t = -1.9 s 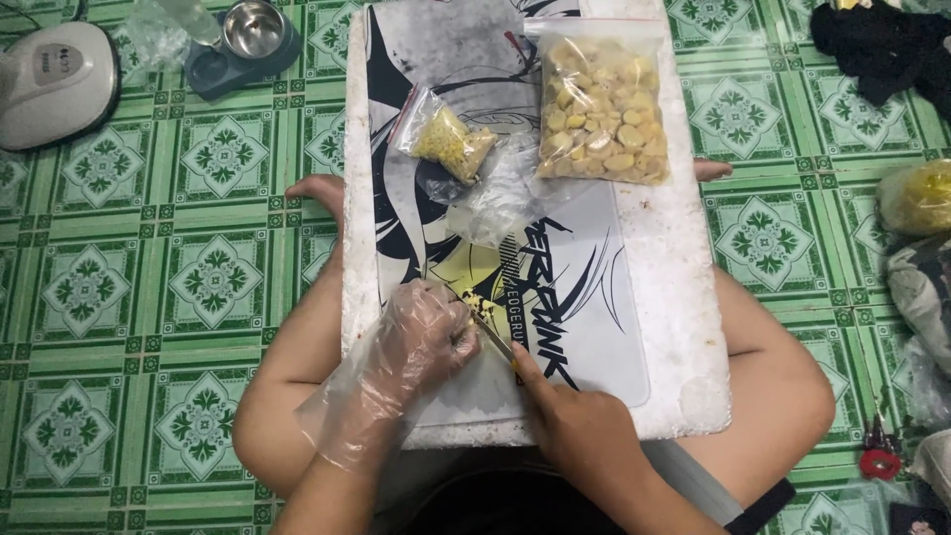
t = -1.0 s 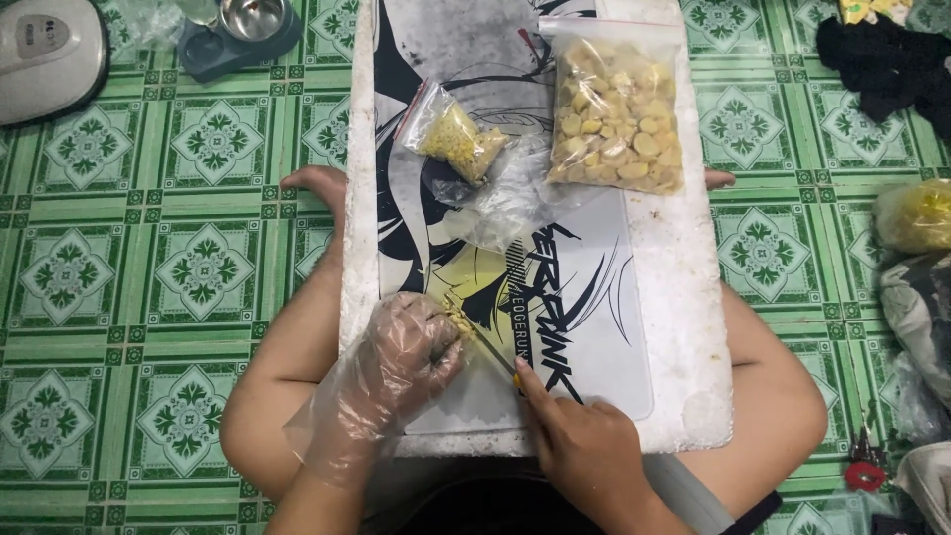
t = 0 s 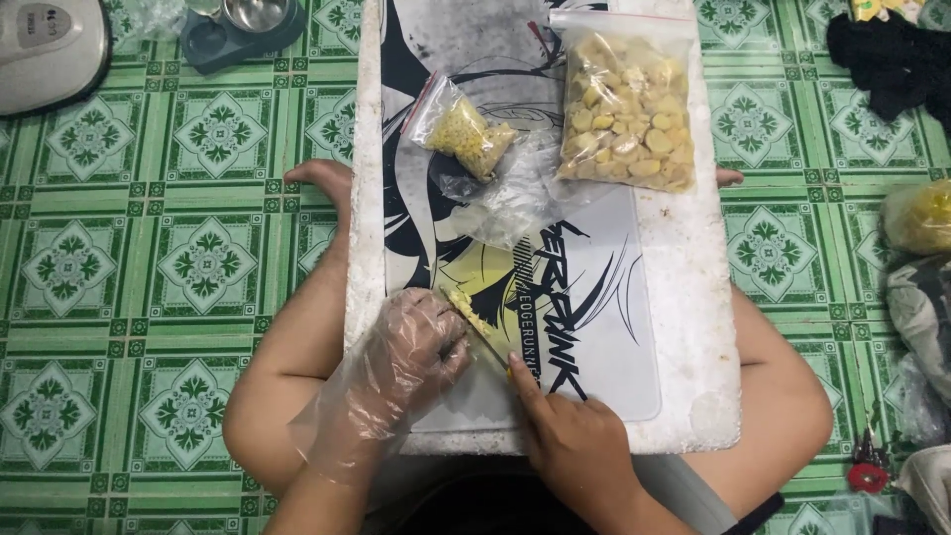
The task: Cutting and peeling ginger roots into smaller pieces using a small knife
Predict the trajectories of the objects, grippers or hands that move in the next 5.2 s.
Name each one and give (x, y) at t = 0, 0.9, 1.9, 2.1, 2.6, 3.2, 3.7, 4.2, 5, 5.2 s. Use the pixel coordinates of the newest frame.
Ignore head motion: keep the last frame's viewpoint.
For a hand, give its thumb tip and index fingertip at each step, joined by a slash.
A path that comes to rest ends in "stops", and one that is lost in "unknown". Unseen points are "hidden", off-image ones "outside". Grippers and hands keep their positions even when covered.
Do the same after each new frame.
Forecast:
small pile of chopped ginger: (459, 308) (471, 307) (474, 302) stops
left hand: (460, 343)/(466, 325) (464, 340)/(462, 328) (462, 338)/(474, 319) (463, 337)/(473, 319) (470, 339)/(478, 315) (467, 332)/(473, 316) (455, 339)/(459, 325) (458, 343)/(463, 325) (456, 334)/(459, 318) (457, 331)/(458, 305)

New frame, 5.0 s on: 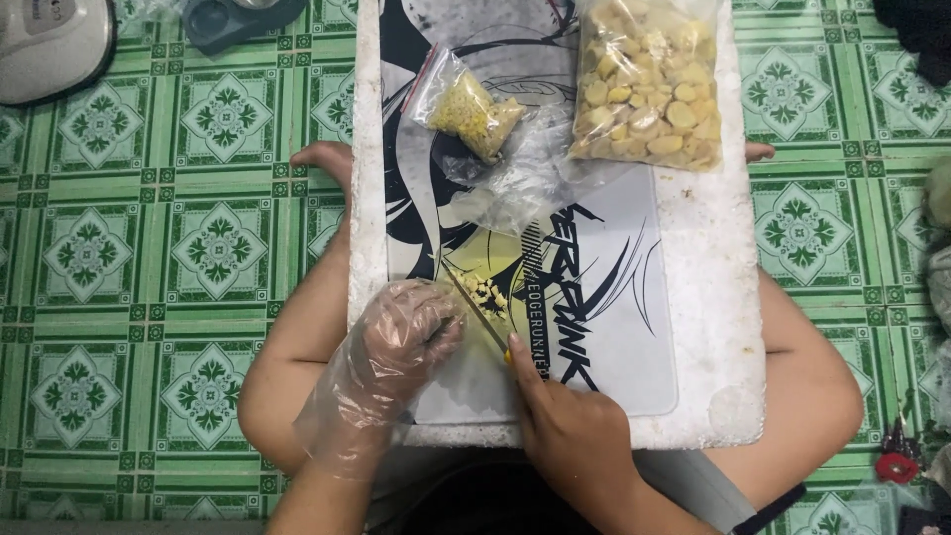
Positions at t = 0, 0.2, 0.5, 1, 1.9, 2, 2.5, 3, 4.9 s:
small knife with yellow handle: (510, 355) (508, 350) (499, 349) (544, 387) (586, 392) (601, 391) (612, 331) (567, 281) (547, 253)
small pile of chopped ginger: (481, 291) (481, 291) (481, 291) (481, 291) (493, 312) (491, 312) (482, 317) stops
left hand: (456, 325)/(458, 309) (457, 322)/(457, 295) (454, 318)/(459, 302) (448, 304)/(451, 310) (500, 356)/(507, 345) (495, 348)/(506, 336) (495, 342)/(471, 280) (491, 353)/(455, 264) (309, 123)/(287, 106)
right hand: (525, 395)/(521, 333) (527, 389)/(517, 329) (519, 388)/(509, 330) (563, 429)/(555, 366) (622, 441)/(586, 382) (644, 436)/(603, 379) (644, 360)/(625, 316) (600, 286)/(576, 263) (575, 245)/(548, 240)

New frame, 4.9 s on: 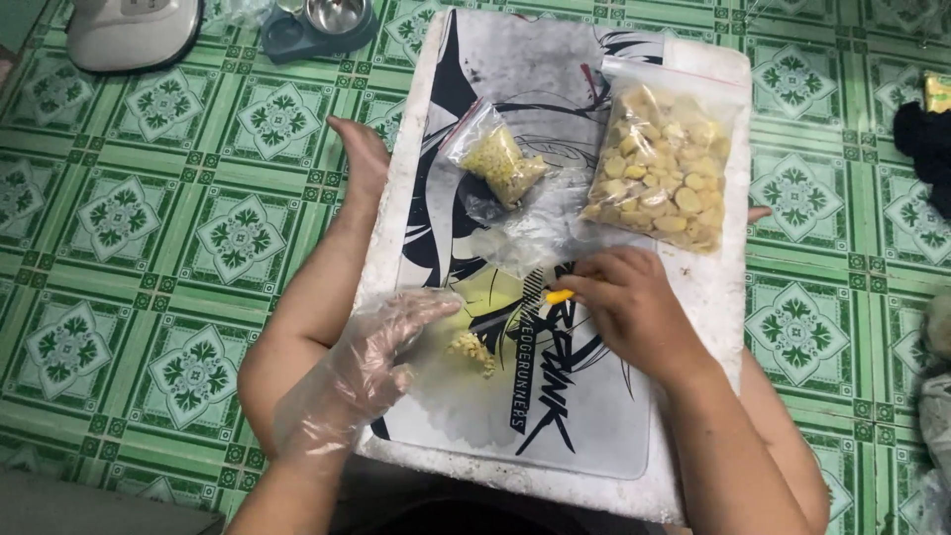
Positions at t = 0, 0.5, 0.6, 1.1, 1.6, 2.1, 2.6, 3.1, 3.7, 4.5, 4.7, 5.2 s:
small knife with yellow handle: (550, 299) (536, 318) (528, 313) (537, 307) (535, 306) (544, 310) (537, 306) (537, 305) (533, 302) (530, 304) (526, 305) (530, 320)
small pile of chopped ginger: (471, 351) (474, 349) (470, 343) (467, 330) (473, 325) stops
left hand: (351, 136)/(334, 117) (355, 130)/(338, 116) (364, 141)/(344, 117) (353, 121)/(340, 119) (393, 123)/(332, 119) (403, 123)/(336, 113) (381, 117)/(339, 115) (424, 134)/(337, 112) (345, 117)/(343, 116) (331, 120)/(345, 116) (323, 119)/(349, 117) (319, 119)/(353, 119)
right hand: (579, 296)/(553, 286) (556, 309)/(538, 301) (549, 304)/(533, 297) (555, 299)/(545, 292) (551, 302)/(552, 301) (552, 315)/(554, 302) (527, 309)/(521, 306) (526, 303)/(515, 298) (531, 304)/(510, 297) (532, 307)/(504, 297) (523, 312)/(497, 300) (526, 327)/(501, 308)

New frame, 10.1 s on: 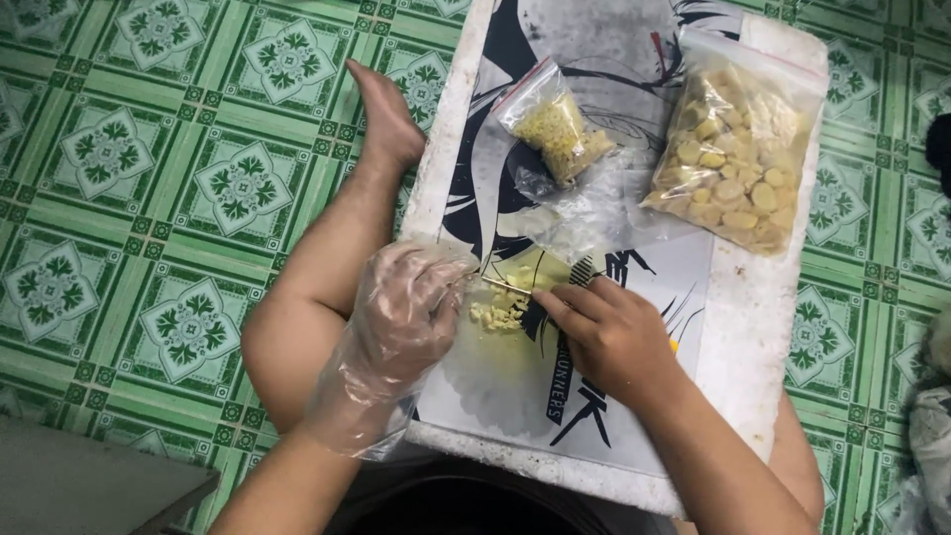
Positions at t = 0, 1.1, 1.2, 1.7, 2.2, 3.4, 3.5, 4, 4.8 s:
small knife with yellow handle: (568, 305) (584, 290) (592, 285) (572, 317) (571, 320) (570, 290) (558, 296) (563, 300) (546, 390)
small pile of chopped ginger: (498, 312) (498, 312) (498, 312) (509, 313) (504, 321) (496, 329) (496, 329) (496, 329) (496, 344)
left hand: (334, 68)/(367, 70) (336, 69)/(368, 73) (337, 70)/(368, 73) (347, 70)/(363, 70) (407, 74)/(354, 67) (415, 78)/(351, 68) (436, 89)/(352, 67) (434, 91)/(352, 70) (396, 72)/(350, 67)
right hand: (567, 313)/(537, 290) (587, 306)/(551, 271) (591, 306)/(559, 266) (575, 329)/(537, 301) (565, 329)/(533, 309) (548, 302)/(524, 282) (534, 309)/(508, 292) (541, 317)/(517, 292) (541, 401)/(502, 363)

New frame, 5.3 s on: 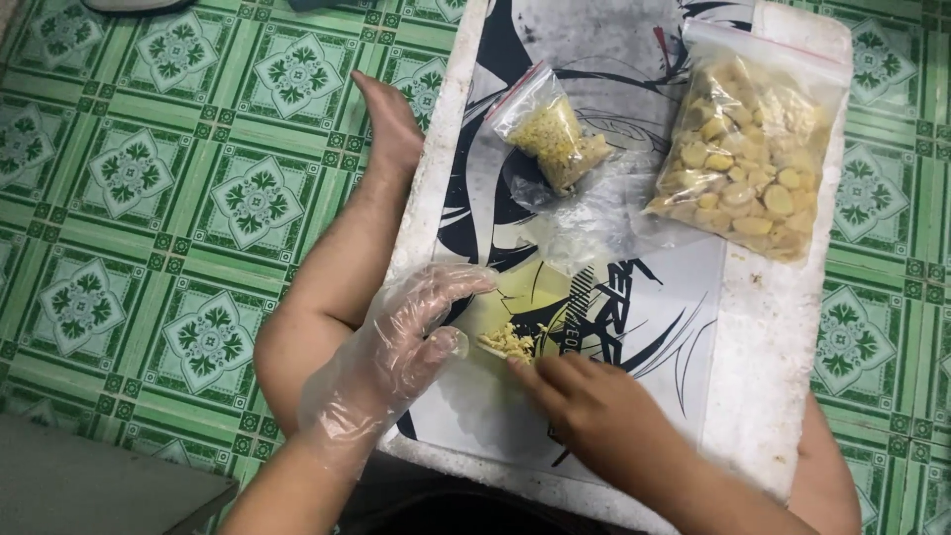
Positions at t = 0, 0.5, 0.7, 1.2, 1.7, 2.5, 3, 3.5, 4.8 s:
small knife with yellow handle: (557, 377) (591, 316) (562, 308) (585, 308) (593, 329) (597, 345) (593, 344) (591, 341) (593, 366)
small pile of chopped ginger: (507, 343) (519, 337) (516, 337) (525, 346) stops
left hand: (353, 77)/(359, 75) (395, 81)/(359, 72) (427, 87)/(361, 71) (383, 75)/(361, 72) (419, 73)/(358, 70) (439, 87)/(358, 72) (400, 72)/(360, 73) (389, 73)/(360, 72) (435, 92)/(363, 71)
right hand: (549, 397)/(511, 356) (581, 327)/(550, 299) (541, 316)/(515, 302) (574, 324)/(545, 312) (594, 342)/(555, 318) (584, 356)/(564, 332) (574, 350)/(562, 329) (570, 342)/(563, 332) (573, 375)/(563, 363)

